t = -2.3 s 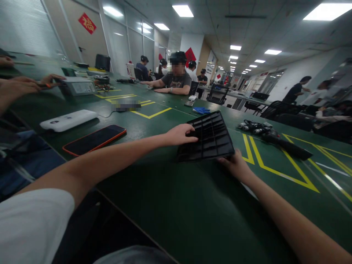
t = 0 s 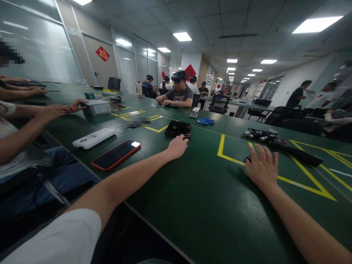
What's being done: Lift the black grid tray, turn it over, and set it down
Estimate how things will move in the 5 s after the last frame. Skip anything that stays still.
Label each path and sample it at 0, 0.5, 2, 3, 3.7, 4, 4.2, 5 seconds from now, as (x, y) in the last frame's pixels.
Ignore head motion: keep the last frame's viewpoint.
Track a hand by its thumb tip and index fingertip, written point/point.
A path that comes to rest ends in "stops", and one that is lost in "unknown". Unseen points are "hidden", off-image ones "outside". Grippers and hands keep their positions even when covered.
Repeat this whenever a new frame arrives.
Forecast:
black grid tray: (178, 130) (180, 131) (207, 144) (211, 152) (215, 154) stops
small black glossy bracket: (251, 160) (248, 160) (237, 156) hidden hidden hidden hidden hidden
left hand: (188, 146)/(189, 142) (181, 134)/(180, 134) (197, 148)/(196, 141) (193, 148)/(193, 146) (200, 150)/(201, 149) (203, 152)/(203, 152) stops
right hand: (247, 158)/(250, 148) (248, 161)/(252, 160) (230, 160)/(231, 153) (209, 157)/(207, 146) unknown

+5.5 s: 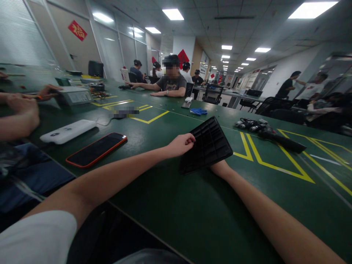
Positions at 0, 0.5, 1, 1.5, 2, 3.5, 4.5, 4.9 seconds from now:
black grid tray: (206, 145) (206, 145) (183, 123) (172, 121) (171, 121) (171, 121) (172, 121) (206, 135)
small black glossy bracket: hidden hidden (221, 139) (231, 142) (233, 144) (234, 144) (232, 143) (221, 146)
left hand: (191, 145)/(194, 143) (198, 149)/(196, 141) (178, 126)/(175, 123) (169, 118)/(165, 119) (172, 142)/(180, 142) (172, 142)/(169, 143) (170, 123)/(165, 122) (198, 137)/(195, 136)
right hand: (202, 153)/(196, 143) (201, 152)/(200, 139) (220, 141)/(218, 134) (231, 143)/(231, 138) (230, 147)/(233, 138) (233, 146)/(236, 140) (233, 145)/(236, 141) (216, 148)/(216, 141)

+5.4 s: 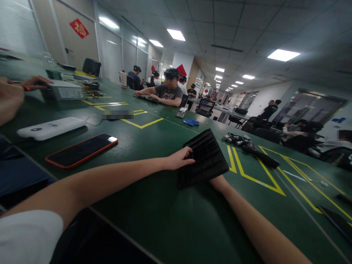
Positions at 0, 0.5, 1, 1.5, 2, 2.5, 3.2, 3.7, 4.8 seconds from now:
black grid tray: (202, 158) (201, 158) (200, 158) (200, 158) (200, 158) (200, 158) (200, 156) (171, 130) (169, 130)
left hand: (194, 161)/(193, 154) (178, 144)/(179, 145) (185, 151)/(188, 150) (187, 156)/(190, 156) (189, 155)/(189, 156) (187, 150)/(187, 150) (189, 158)/(187, 150) (166, 131)/(164, 128) (181, 164)/(186, 154)

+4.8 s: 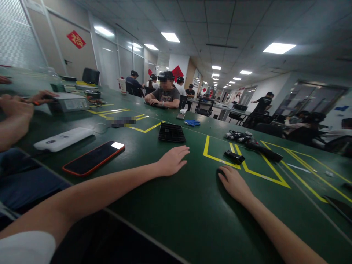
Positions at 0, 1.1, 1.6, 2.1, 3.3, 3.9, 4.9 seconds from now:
black grid tray: (172, 133) (172, 133) (172, 133) (174, 132) (213, 161) (209, 162) (210, 162)
left hand: (187, 165)/(191, 155) (200, 165)/(204, 157) (184, 150)/(178, 153) (173, 126)/(171, 127) (205, 164)/(202, 156) (179, 149)/(181, 147) (201, 158)/(198, 158)
right hand: (218, 175)/(217, 168) (217, 159)/(213, 149) (232, 157)/(235, 155) (230, 156)/(233, 154) (210, 163)/(208, 154) (208, 170)/(204, 159) (207, 169)/(201, 158)

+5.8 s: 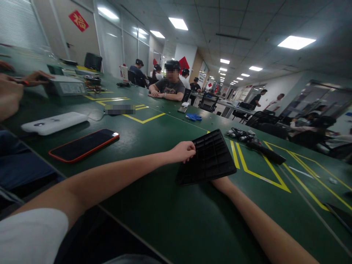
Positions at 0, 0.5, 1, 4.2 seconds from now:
black grid tray: (207, 158) (206, 158) (201, 150) (168, 137)
left hand: (194, 153)/(195, 154) (194, 148)/(192, 149) (190, 151)/(188, 143) unknown

